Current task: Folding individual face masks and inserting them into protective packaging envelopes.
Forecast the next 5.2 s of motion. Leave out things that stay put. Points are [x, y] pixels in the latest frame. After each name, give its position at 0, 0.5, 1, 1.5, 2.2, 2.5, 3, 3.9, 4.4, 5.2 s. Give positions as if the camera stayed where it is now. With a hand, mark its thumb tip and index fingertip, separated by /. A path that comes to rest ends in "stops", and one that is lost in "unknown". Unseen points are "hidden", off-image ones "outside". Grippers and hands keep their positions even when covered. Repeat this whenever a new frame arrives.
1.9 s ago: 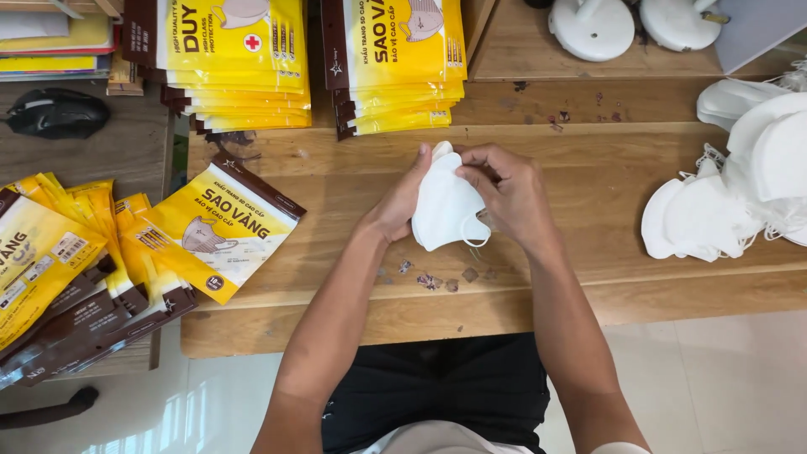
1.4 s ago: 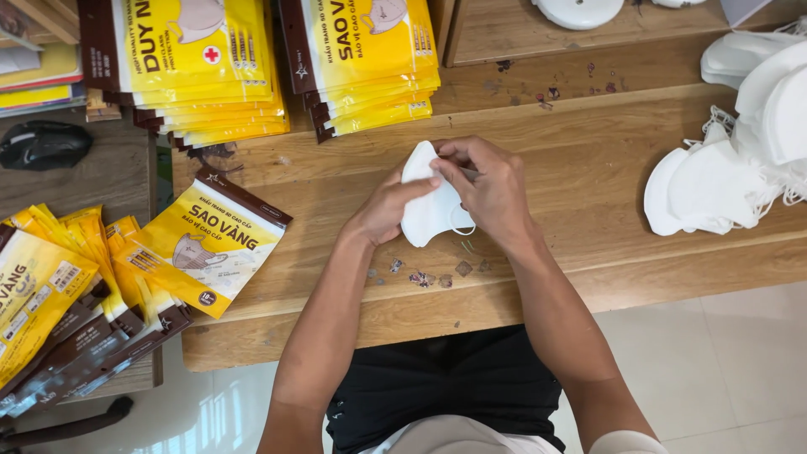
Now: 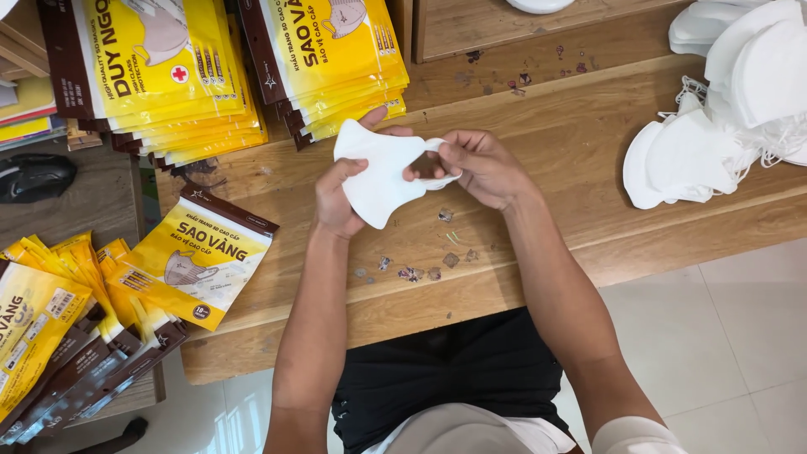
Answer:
stack of white face masks: [378, 174] [374, 169] [389, 176] [396, 178] [398, 181] [381, 180] [400, 194] [382, 175] [386, 180] [372, 174]
white face mask: hidden hidden [686, 161] [693, 157] [602, 155] [423, 205] [400, 197] hidden hidden hidden
left hand: [369, 168]/[387, 110] [361, 139]/[375, 112] [386, 155]/[398, 127] [391, 165]/[404, 134] [386, 152]/[406, 134] [347, 130]/[416, 132] [374, 139]/[422, 152] [373, 162]/[384, 117] [384, 159]/[398, 124] [352, 166]/[367, 105]
right hand: [437, 147]/[432, 154] [441, 133]/[433, 121] [575, 154]/[579, 125] [657, 188]/[672, 168] [650, 94]/[674, 65] [420, 148]/[426, 126] [396, 151]/[399, 141] [438, 154]/[437, 147] [425, 175]/[405, 113] [438, 145]/[438, 152]

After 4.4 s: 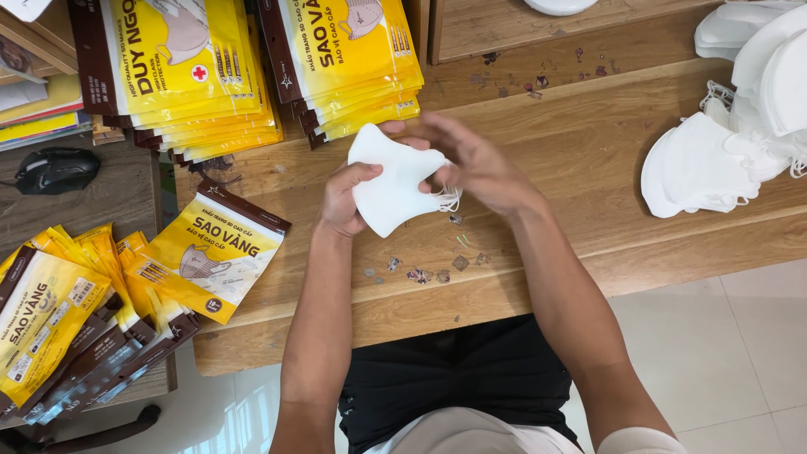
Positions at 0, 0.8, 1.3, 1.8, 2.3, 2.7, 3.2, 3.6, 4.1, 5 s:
stack of white face masks: [392, 179] [379, 173] [380, 166] [392, 179] [390, 175] [391, 176] [399, 182] [410, 195] [411, 216] [387, 177]
white face mask: [690, 166] [690, 166] [690, 166] [690, 159] [708, 151] [671, 152] [524, 213] [392, 218] [406, 218] hidden
left hand: [391, 158]/[406, 124] [359, 165]/[376, 105] [368, 169]/[382, 101] [376, 172]/[404, 116] [377, 168]/[402, 115] [380, 171]/[405, 118] [386, 158]/[419, 122] [371, 152]/[433, 155] [426, 206]/[440, 173] [371, 166]/[396, 124]
right hand: [430, 175]/[413, 113] [446, 145]/[445, 153] [471, 145]/[475, 115] [659, 199]/[682, 171] [708, 182]/[706, 188] [789, 97]/[773, 110] [555, 131]/[550, 126] [390, 164]/[387, 162] [393, 156]/[405, 142] [458, 146]/[444, 130]

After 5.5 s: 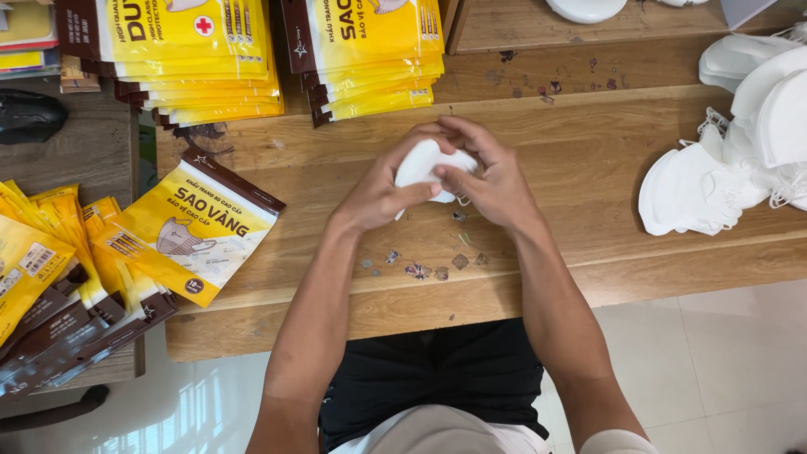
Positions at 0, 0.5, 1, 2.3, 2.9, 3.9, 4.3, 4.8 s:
stack of white face masks: [431, 169] [437, 154] [431, 158] [432, 167] [437, 170] [413, 154] [419, 160] [417, 164]
left hand: [444, 192]/[459, 144] [442, 162]/[439, 146] [447, 150]/[434, 143] [396, 165]/[429, 89] [428, 162]/[452, 109] [410, 155]/[432, 97] [414, 165]/[441, 110] [422, 168]/[440, 117]
right hand: [437, 170]/[445, 115] [446, 161]/[448, 146] [465, 144]/[467, 116] [460, 162]/[463, 157] [453, 161]/[458, 150] [468, 200]/[457, 155] [477, 192]/[479, 142] [450, 170]/[442, 120]

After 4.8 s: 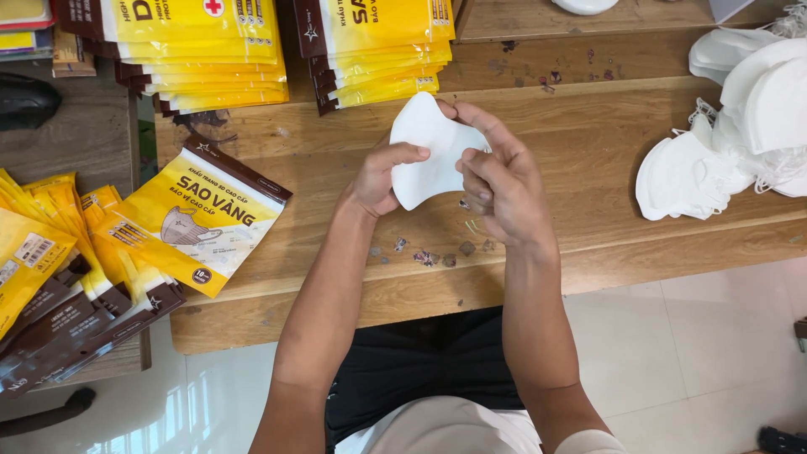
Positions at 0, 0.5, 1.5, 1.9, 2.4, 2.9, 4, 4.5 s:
stack of white face masks: [430, 150] [431, 142] [431, 143] [443, 157] [462, 138] [461, 144] [465, 140] [468, 140]
yellow and brown Sao Vang envelope: [202, 216] [202, 216] [202, 216] [202, 216] [200, 214] [285, 212] [361, 228] [350, 237]
left hand: [435, 154]/[450, 104] [435, 142]/[449, 104] [447, 165]/[455, 97] [438, 173]/[456, 104] [256, 199]/[253, 172] [357, 232]/[339, 200] [411, 233]/[398, 211] [374, 239]/[395, 219]
right hand: [466, 155]/[457, 106] [410, 216]/[388, 161] [465, 145]/[472, 87] [463, 150]/[466, 143] [480, 127]/[502, 128] [472, 136]/[486, 137] [477, 131]/[498, 129] [480, 132]/[501, 130]

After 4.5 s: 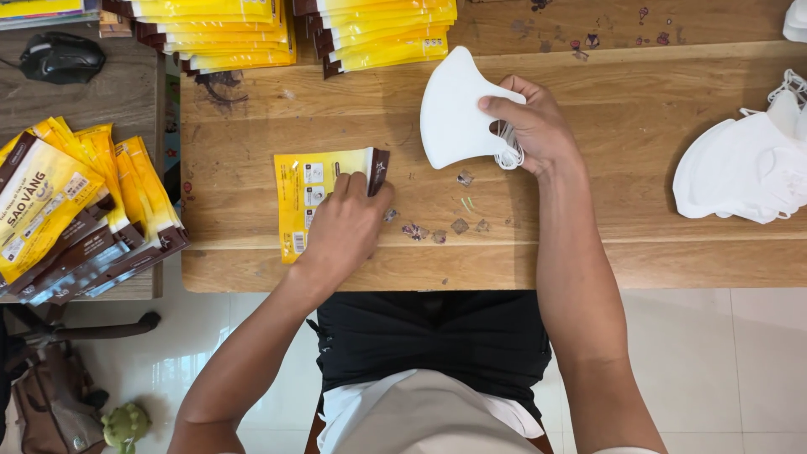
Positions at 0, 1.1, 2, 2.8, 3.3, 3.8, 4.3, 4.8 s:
stack of white face masks: [463, 112] [518, 68] [481, 92] [466, 106] [475, 250] [478, 256] [475, 253] [504, 244]
yellow and brown Sao Vang envelope: [328, 204] [337, 207] [367, 211] [376, 204] [365, 213] [363, 201] [353, 210] [334, 231]
left hand: [360, 209]/[382, 191] [291, 287]/[353, 265] [391, 178]/[406, 160] [394, 198]/[415, 202] [398, 202]/[424, 205] [411, 254]/[425, 210] [419, 264]/[415, 221] [355, 158]/[361, 172]
right hand: [476, 104]/[499, 103] [556, 74]/[551, 49] [510, 88]/[515, 74] [488, 101]/[501, 100] [467, 245]/[467, 233] [480, 245]/[481, 238] [482, 237]/[486, 234] [519, 223]/[519, 214]

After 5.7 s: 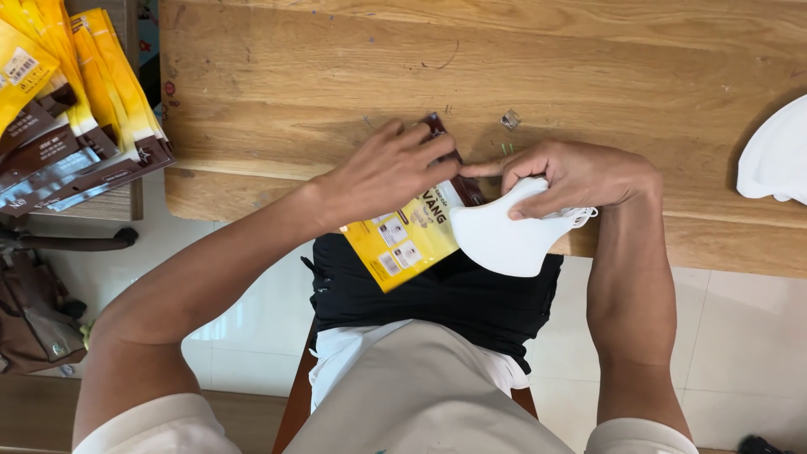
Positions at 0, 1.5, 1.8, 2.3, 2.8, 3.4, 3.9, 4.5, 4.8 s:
stack of white face masks: [509, 230] [515, 232] [526, 190] [526, 187] [521, 186] [534, 208] [563, 201] [535, 181] [523, 177]
yellow and brown Sao Vang envelope: [403, 208] [428, 227] [401, 189] [411, 151] [413, 144] [415, 148] [429, 205] [419, 170] [417, 161]
left hand: [432, 170]/[448, 168] [428, 198]/[439, 181] [421, 180]/[423, 170] [430, 156]/[438, 164] [437, 151]/[445, 162] [455, 159]/[457, 164] [442, 168]/[431, 173] [439, 163]/[441, 179] [439, 159]/[434, 172]
right hand: [508, 228]/[526, 223] [508, 221]/[510, 220] [535, 173]/[543, 171] [529, 166]/[537, 167] [522, 161]/[535, 165] [546, 186]/[545, 182] [579, 182]/[592, 176] [535, 162]/[542, 162] [521, 157]/[507, 147]

